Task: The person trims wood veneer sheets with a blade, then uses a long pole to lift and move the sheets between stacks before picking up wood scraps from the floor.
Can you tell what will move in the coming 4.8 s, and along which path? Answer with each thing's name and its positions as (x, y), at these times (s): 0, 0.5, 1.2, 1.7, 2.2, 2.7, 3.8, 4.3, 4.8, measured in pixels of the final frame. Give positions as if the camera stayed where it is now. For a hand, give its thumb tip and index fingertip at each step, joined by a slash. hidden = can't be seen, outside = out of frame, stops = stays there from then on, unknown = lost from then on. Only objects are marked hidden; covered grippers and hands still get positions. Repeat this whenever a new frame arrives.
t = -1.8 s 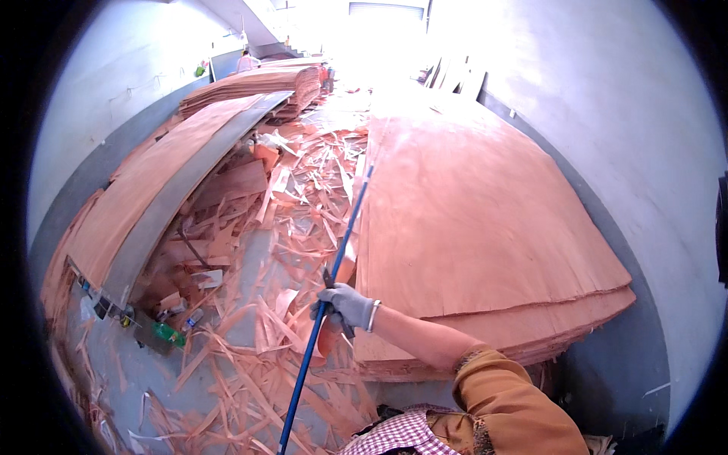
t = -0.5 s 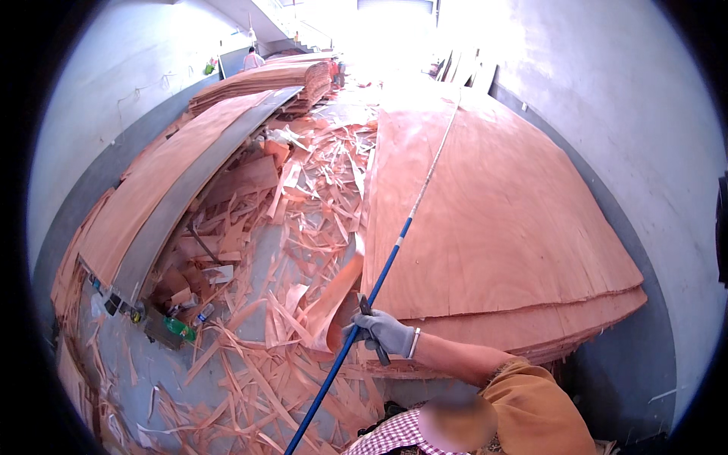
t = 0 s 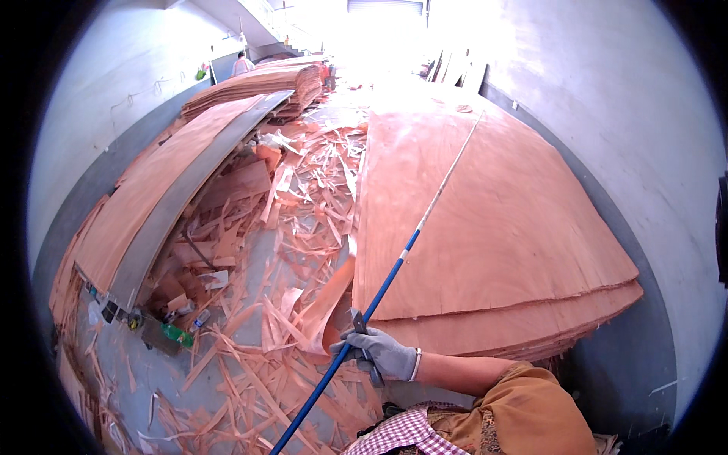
long blue and white pole: (381, 293) (299, 280) (343, 321) (373, 269) (311, 300) (270, 359) (277, 350) (290, 400) (280, 428)
black utility knife: (366, 348) (324, 346) (342, 371) (375, 310) (339, 334) (297, 389) (283, 349) (281, 381) (280, 409)
small oval veneer scrap: (464, 109) (464, 109) (464, 109) (467, 110) (382, 92) hidden hidden hidden hidden
left hand: outside outside outside outside outside outside (285, 449)/(285, 454) outside (286, 439)/(274, 437)
right hand: (349, 334)/(341, 340) (290, 317)/(286, 318) (317, 353)/(310, 360) (359, 287)/(347, 293) (308, 317)/(309, 322) (267, 382)/(273, 386) (262, 339)/(264, 340) (288, 378)/(283, 379) (283, 407)/(277, 418)

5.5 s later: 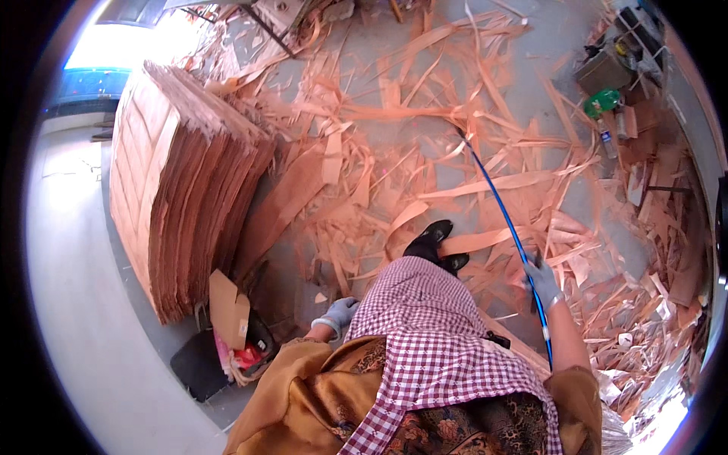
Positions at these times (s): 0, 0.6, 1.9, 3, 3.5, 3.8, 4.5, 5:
long blue and white pole: (521, 250) (635, 347) (598, 159) (584, 363) (661, 332) (650, 354) (580, 314) (558, 292)
black utility knife: (535, 273) hidden (606, 175) (575, 381) (658, 349) (646, 369) (581, 322) (578, 316)
tangled heap of veneer scraps: (628, 337) (628, 337) (628, 337) (628, 337) (691, 281) (638, 284) stops
left hand: (361, 304)/(360, 305) (376, 253)/(374, 253) (385, 168)/(388, 173) (710, 189)/(712, 203) (714, 217)/(715, 227) (710, 230)/(710, 239) (608, 262)/(604, 259) (578, 272)/(578, 275)
right hand: (525, 263)/(524, 255) (626, 361)/(626, 362) (610, 179)/(605, 178) (574, 376)/(576, 371) (663, 341)/(655, 339) (652, 360)/(643, 359) (586, 318)/(579, 313) (580, 291)/(571, 283)

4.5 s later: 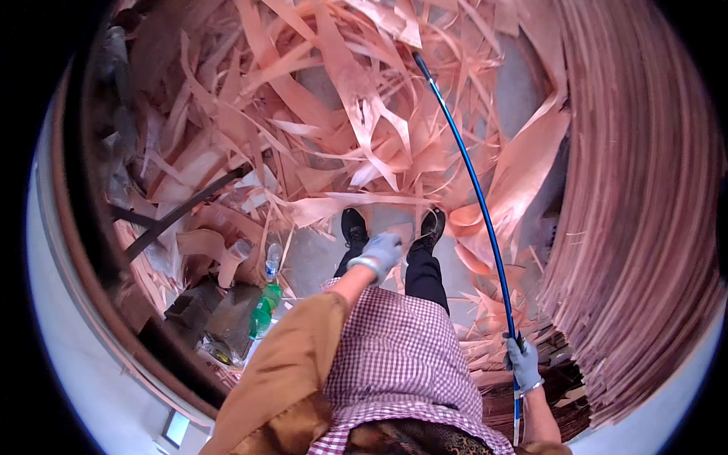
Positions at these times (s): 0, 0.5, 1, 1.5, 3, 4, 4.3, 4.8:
long blue and white pole: (506, 301) (486, 278) (503, 288) (504, 289) (489, 286) (510, 301) (476, 326) (498, 317)
black utility knife: (515, 345) (509, 347) (504, 349) (507, 347) (497, 347) (541, 350) (499, 338) (537, 336)
wide veneer offcut: hidden hidden hidden (423, 157) (360, 155) (345, 330) (307, 348) (255, 261)
forked veneer strip: (358, 97) (358, 97) (358, 97) (358, 97) (342, 97) (226, 272) hidden hidden
small pale veneer piece: hidden hidden (452, 145) (464, 170) hidden hidden hidden hidden
left hand: (400, 248)/(400, 244) (430, 186)/(431, 174) (415, 176)/(405, 171) (435, 223)/(430, 217) (327, 193)/(316, 181) (301, 352)/(296, 339) (276, 384)/(266, 376) (247, 316)/(249, 309)
right hand: (509, 341)/(505, 339) (478, 341)/(475, 342) (496, 344)/(491, 341) (500, 341)/(495, 340) (489, 344)/(484, 349) (530, 350)/(524, 353) (488, 339)/(490, 343) (520, 337)/(524, 340)

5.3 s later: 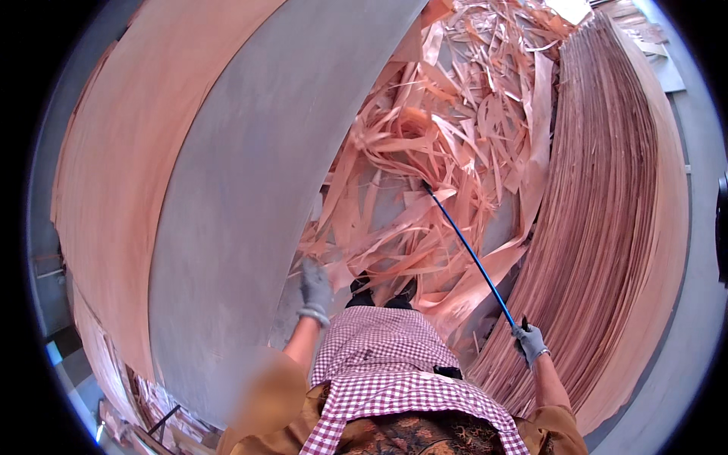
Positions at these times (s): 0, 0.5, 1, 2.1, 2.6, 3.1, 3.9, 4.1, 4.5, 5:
long blue and white pole: (505, 312) (535, 196) (566, 197) (592, 87) (590, 76) (584, 95) (581, 51) (575, 43) (565, 23) (588, 15)
black utility knife: (524, 330) (548, 213) (580, 216) hidden (601, 78) (596, 100) (597, 59) (585, 48) (574, 29) (592, 20)
wide veneer offcut: (292, 235) (294, 213) (294, 213) hidden hidden hidden hidden hidden hidden hidden
tangled heap of veneer scraps: (427, 154) (461, 118) (481, 100) (480, 79) (481, 53) (502, 31) (510, 13) (514, 8) outside (551, 0)
left hand: (322, 269)/(314, 260) (311, 87)/(290, 68) (305, 89)/(285, 68) outside outside outside outside outside outside outside
right hand: (516, 325)/(516, 333) (541, 204)/(540, 204) (575, 210)/(570, 206) (602, 87)/(600, 81) (599, 79)/(596, 74) (593, 98)/(591, 101) (589, 53)/(586, 55) (580, 43)/(576, 46) (569, 24)/(567, 26) (590, 17)/(590, 18)

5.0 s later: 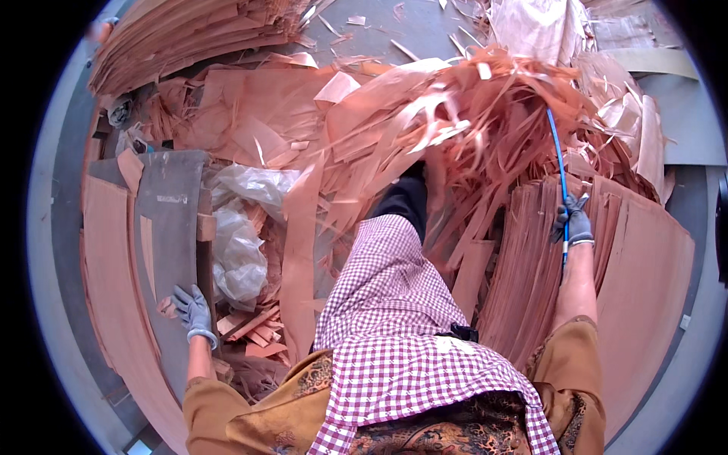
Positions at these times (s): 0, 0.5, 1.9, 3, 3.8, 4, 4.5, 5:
long blue and white pole: (564, 191) (535, 255) (535, 221) (535, 270) (491, 200) (456, 159) (479, 162) (465, 149)
black utility knife: (572, 210) (549, 283) (543, 243) (541, 303) (513, 213) (479, 165) (505, 158) (444, 190)
tangled heap of veneer scraps: (483, 119) (518, 99) (526, 104) (545, 80) (502, 118) stops
right hand: (568, 201)/(568, 200) (543, 269)/(539, 263) (539, 230)/(540, 226) (540, 290)/(536, 282) (504, 210)/(502, 211) (470, 167)/(468, 171) (498, 169)/(488, 158) (485, 157)/(478, 148)

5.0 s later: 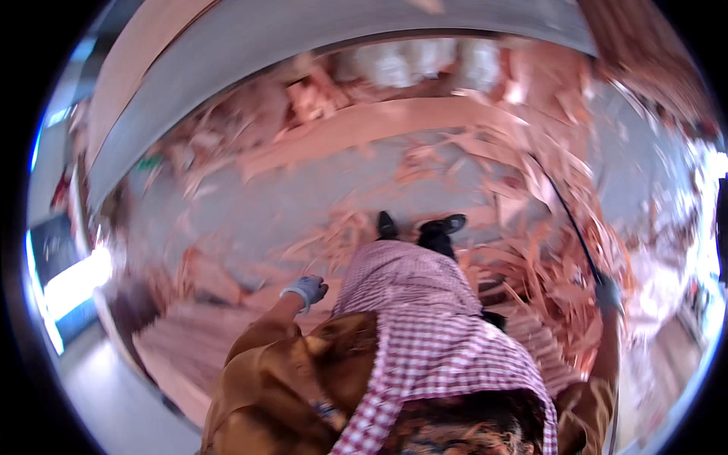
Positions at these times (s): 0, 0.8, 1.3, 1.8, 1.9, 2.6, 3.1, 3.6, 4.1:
long blue and white pole: (593, 265) (527, 199) (332, 223) (232, 264) (226, 258) (170, 277) (170, 293) (151, 253) (140, 247)
black utility knife: (595, 270) (561, 195) (362, 210) (233, 256) (225, 249) (167, 269) (169, 287) (149, 249) (135, 245)
left hand: (325, 288)/(318, 287) (376, 328)/(375, 320) (363, 335)/(361, 329) (290, 350)/(289, 342) (285, 342)/(287, 337) (173, 372)/(166, 367) (175, 381)/(173, 385) (177, 374)/(174, 379) (181, 373)/(176, 377)
right hand: (592, 283)/(594, 275) (555, 204)/(544, 191) (357, 227)/(352, 210) (234, 268)/(235, 254) (228, 262)/(230, 249) (170, 276)/(174, 273) (170, 290)/(172, 288) (152, 252)/(153, 250) (138, 249)/(140, 245)

